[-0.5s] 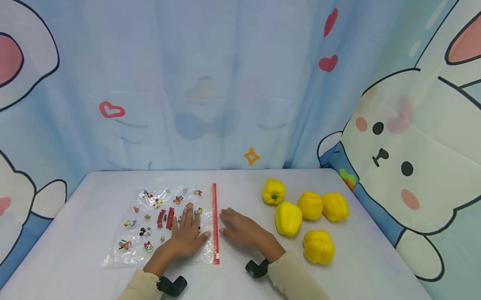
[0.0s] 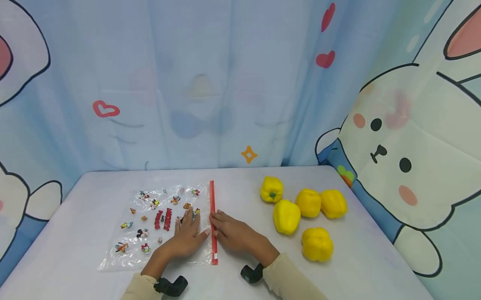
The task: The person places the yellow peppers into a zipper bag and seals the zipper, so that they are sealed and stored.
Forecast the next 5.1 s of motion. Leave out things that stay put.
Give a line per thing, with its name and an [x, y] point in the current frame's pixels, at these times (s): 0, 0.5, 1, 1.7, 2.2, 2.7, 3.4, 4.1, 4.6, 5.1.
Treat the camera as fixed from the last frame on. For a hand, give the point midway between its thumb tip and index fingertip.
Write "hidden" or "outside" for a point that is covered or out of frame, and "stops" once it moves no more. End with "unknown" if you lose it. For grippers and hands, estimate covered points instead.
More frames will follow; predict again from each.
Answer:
left hand: [218, 220] [220, 221] [213, 218] [207, 211] [209, 217] [203, 209] stops
right hand: [226, 223] [227, 227] [228, 227] [227, 227] [228, 227] [231, 226] [237, 222] [271, 195] [293, 194] [291, 199]

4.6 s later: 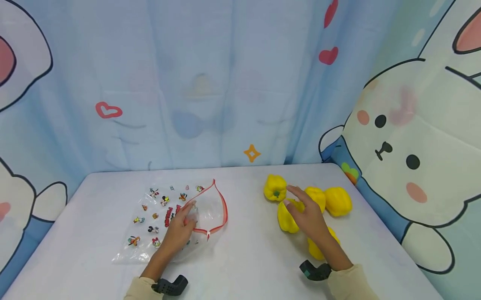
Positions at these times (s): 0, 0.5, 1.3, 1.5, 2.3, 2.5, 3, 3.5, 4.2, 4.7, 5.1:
yellow bell pepper: [287, 217] [285, 215] [283, 216] [280, 216] [256, 213] [248, 212] [225, 215] [217, 217] [220, 216] [223, 215] [217, 211]
left hand: [210, 208] [210, 208] [211, 207] [211, 208] [211, 208] [212, 209] [213, 208] [217, 209] [222, 214] [222, 213] [215, 208]
right hand: [297, 192] [296, 197] [292, 202] [291, 203] [267, 201] [260, 200] [239, 202] [231, 204] [231, 204] [234, 204] [235, 200]

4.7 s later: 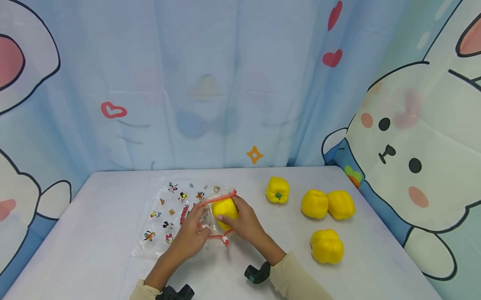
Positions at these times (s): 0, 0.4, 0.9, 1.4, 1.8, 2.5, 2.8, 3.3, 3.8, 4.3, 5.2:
clear cartoon-print zipper bag: [182, 217] [179, 215] [185, 214] [184, 213] [183, 211] [189, 209] [191, 209] [193, 210] stops
yellow bell pepper: [225, 212] [219, 209] [220, 211] [218, 213] [213, 209] [212, 207] [213, 207] [216, 210] stops
yellow bell pepper: [277, 190] [277, 190] [277, 190] [277, 190] [277, 190] [277, 190] [277, 190] [276, 188] [277, 190] [273, 190] [265, 183]
left hand: [224, 212] [217, 207] [222, 208] [217, 207] [210, 202] [206, 199] [209, 198] [210, 200] [210, 200] stops
right hand: [236, 204] [237, 200] [238, 204] [233, 206] [235, 200] [276, 180] [285, 179] [289, 184] [292, 186] [288, 184] [283, 178]

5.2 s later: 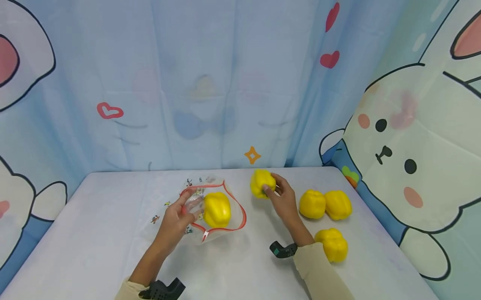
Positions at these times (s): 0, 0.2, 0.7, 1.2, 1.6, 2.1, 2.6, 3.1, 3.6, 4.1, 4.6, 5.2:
clear cartoon-print zipper bag: [193, 211] [193, 210] [194, 211] [193, 212] [193, 212] [192, 211] [189, 211] [187, 209] [185, 208] [178, 208] [170, 204] [168, 204]
yellow bell pepper: [262, 184] [256, 181] [252, 183] [248, 188] [242, 202] [228, 214] [227, 213] [224, 212] [222, 210] [217, 209] [208, 209] [205, 209]
right hand: [280, 179] [276, 176] [272, 178] [271, 185] [265, 198] [253, 209] [249, 209] [246, 209] [240, 207] [237, 207] [231, 211] [221, 207]

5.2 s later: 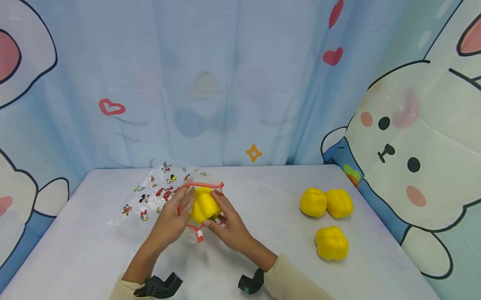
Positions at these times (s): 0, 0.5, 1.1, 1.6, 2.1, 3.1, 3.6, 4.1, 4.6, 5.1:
clear cartoon-print zipper bag: [169, 201] [182, 202] [184, 206] [188, 207] [187, 209] stops
yellow bell pepper: [331, 243] [331, 243] [331, 243] [331, 243] [331, 243] [331, 243] [331, 243] [331, 243] [329, 243] [320, 233]
right hand: [222, 205] [228, 196] [223, 205] [245, 202] [273, 203] [325, 215] [336, 218] [340, 229] [337, 229] [329, 220]

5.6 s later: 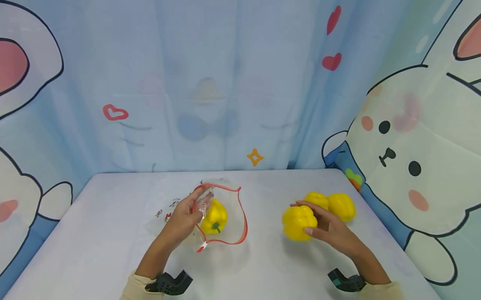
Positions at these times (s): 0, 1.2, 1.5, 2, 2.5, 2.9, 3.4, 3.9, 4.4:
yellow bell pepper: [213, 217] [210, 217] [209, 216] hidden hidden hidden [208, 206] [207, 207] [206, 213]
yellow bell pepper: [299, 223] [232, 222] [228, 221] [222, 217] [221, 217] [218, 217] [223, 215] [222, 220] [218, 232]
right hand: [311, 212] [247, 214] [242, 213] [238, 210] [235, 210] [233, 211] [237, 211] [250, 204] [274, 200]

